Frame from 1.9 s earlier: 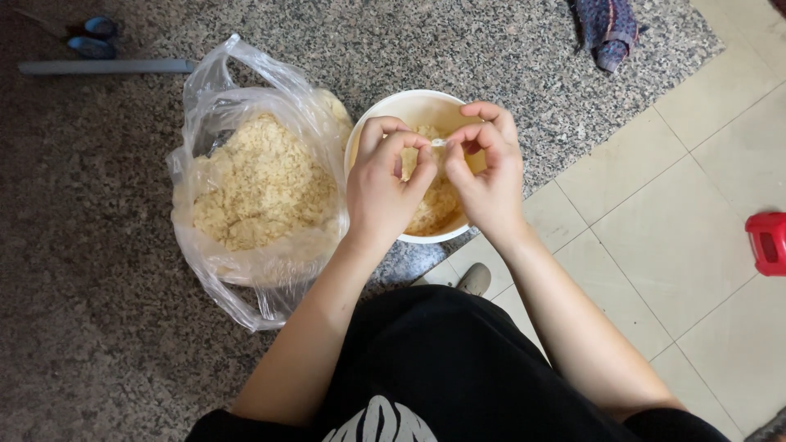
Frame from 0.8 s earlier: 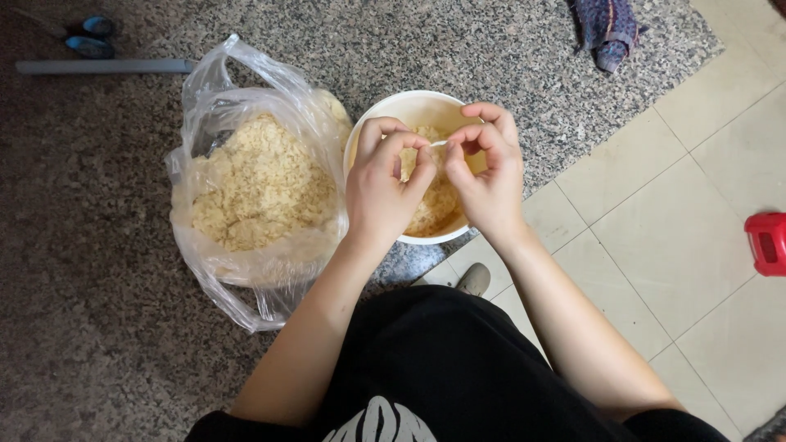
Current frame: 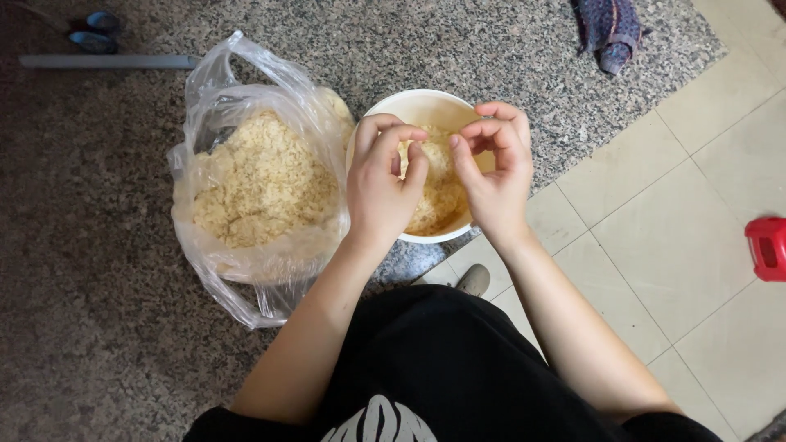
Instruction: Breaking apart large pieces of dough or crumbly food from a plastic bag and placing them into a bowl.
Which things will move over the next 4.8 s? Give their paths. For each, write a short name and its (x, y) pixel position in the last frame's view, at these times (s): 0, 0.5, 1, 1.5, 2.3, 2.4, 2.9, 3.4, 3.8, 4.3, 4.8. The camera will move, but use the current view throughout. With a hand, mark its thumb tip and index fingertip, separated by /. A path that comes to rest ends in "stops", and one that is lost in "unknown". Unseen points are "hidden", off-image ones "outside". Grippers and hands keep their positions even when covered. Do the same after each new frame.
small pale dough piece: hidden hidden hidden hidden (322, 141) (369, 129) (445, 125) (449, 141) stops
left hand: (419, 149)/(421, 136) (292, 180)/(288, 164) (305, 225)/(310, 209) (303, 219)/(304, 213) (316, 157)/(312, 153) (362, 139)/(364, 134) (432, 137)/(433, 128) (406, 128)/(407, 123) (276, 141)/(277, 136) (426, 146)/(422, 138) (436, 141)/(440, 141)
right hand: (455, 140)/(465, 136) (450, 142)/(452, 144) (450, 143)/(452, 145) (452, 142)/(454, 143) (453, 144)/(455, 146) (455, 145)/(455, 143) (450, 151)/(456, 130) (449, 147)/(453, 144) (447, 147)/(449, 142) (448, 148)/(449, 144) (442, 153)/(445, 131)

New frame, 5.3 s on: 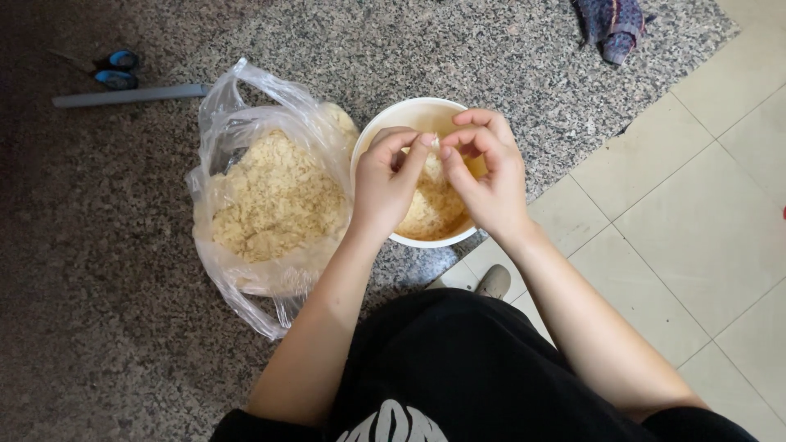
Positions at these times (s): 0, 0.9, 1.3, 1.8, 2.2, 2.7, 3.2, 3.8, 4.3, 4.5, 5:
left hand: (427, 141)/(428, 139) (438, 155)/(435, 150) (428, 151)/(424, 146) (429, 147)/(425, 142) (431, 150)/(431, 141) (432, 151)/(427, 146) (422, 149)/(421, 138) (434, 155)/(428, 153) (428, 150)/(421, 145) (427, 150)/(422, 143) (438, 157)/(431, 150)
right hand: (445, 152)/(448, 145) (445, 153)/(451, 150) (459, 150)/(464, 147) (463, 144)/(465, 132) (445, 152)/(450, 147) (453, 149)/(458, 147) (462, 139)/(462, 141) (449, 152)/(453, 151) (460, 145)/(459, 142) (453, 152)/(445, 150) (445, 153)/(448, 148)

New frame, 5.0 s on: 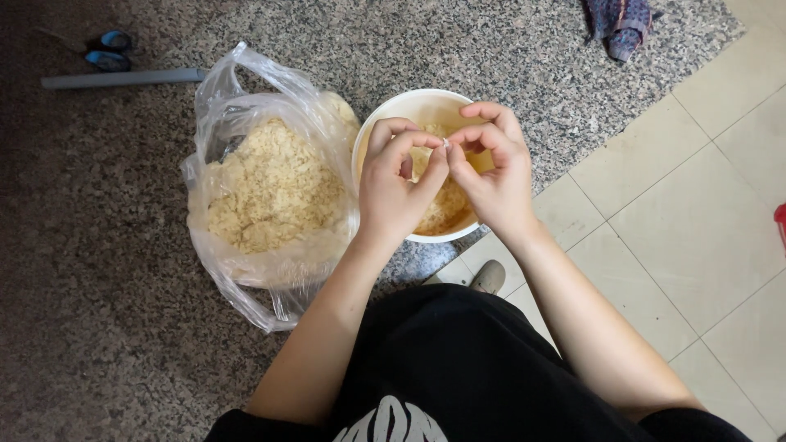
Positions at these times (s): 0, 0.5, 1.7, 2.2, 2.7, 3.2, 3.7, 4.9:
small pale dough piece: hidden hidden hidden hidden hidden (416, 131) (440, 134) (469, 130)
left hand: (444, 153)/(437, 146) (436, 155)/(428, 148) (429, 156)/(430, 142) (310, 215)/(310, 209) (311, 208)/(310, 206) (406, 137)/(405, 135) (433, 136)/(427, 132) (375, 132)/(373, 127)
right hand: (450, 150)/(453, 145) (466, 143)/(469, 141) (464, 145)/(464, 124) (459, 139)/(458, 135) (460, 139)/(459, 136) (454, 142)/(454, 136) (454, 145)/(456, 140) (477, 129)/(476, 131)

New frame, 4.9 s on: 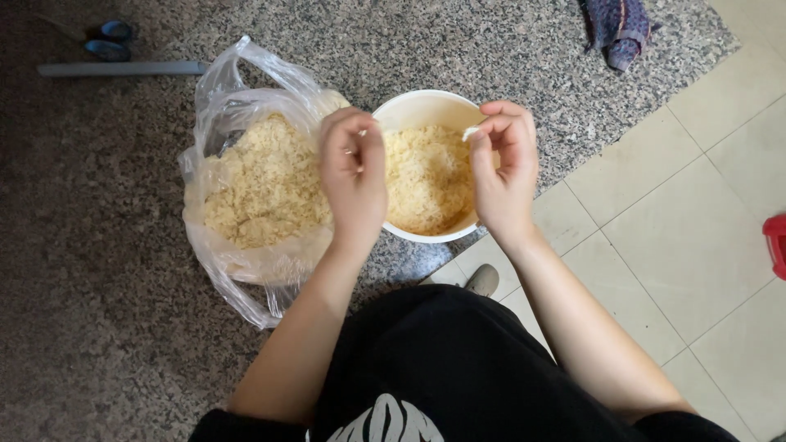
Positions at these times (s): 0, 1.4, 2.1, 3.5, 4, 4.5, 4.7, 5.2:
small pale dough piece: (470, 131) (448, 148) (446, 143) hidden hidden hidden hidden hidden
left hand: (377, 130)/(374, 125) (447, 158)/(441, 153) (445, 161)/(435, 154) (303, 199)/(295, 190) (304, 188)/(301, 178) (307, 168)/(310, 165) (302, 170)/(300, 169) (388, 132)/(385, 133)
right hand: (479, 131)/(478, 132) (455, 147)/(457, 139) (454, 152)/(457, 149) (466, 135)/(465, 138) (468, 135)/(466, 137) (467, 134)/(465, 137) (467, 135)/(465, 138) (461, 142)/(459, 140)

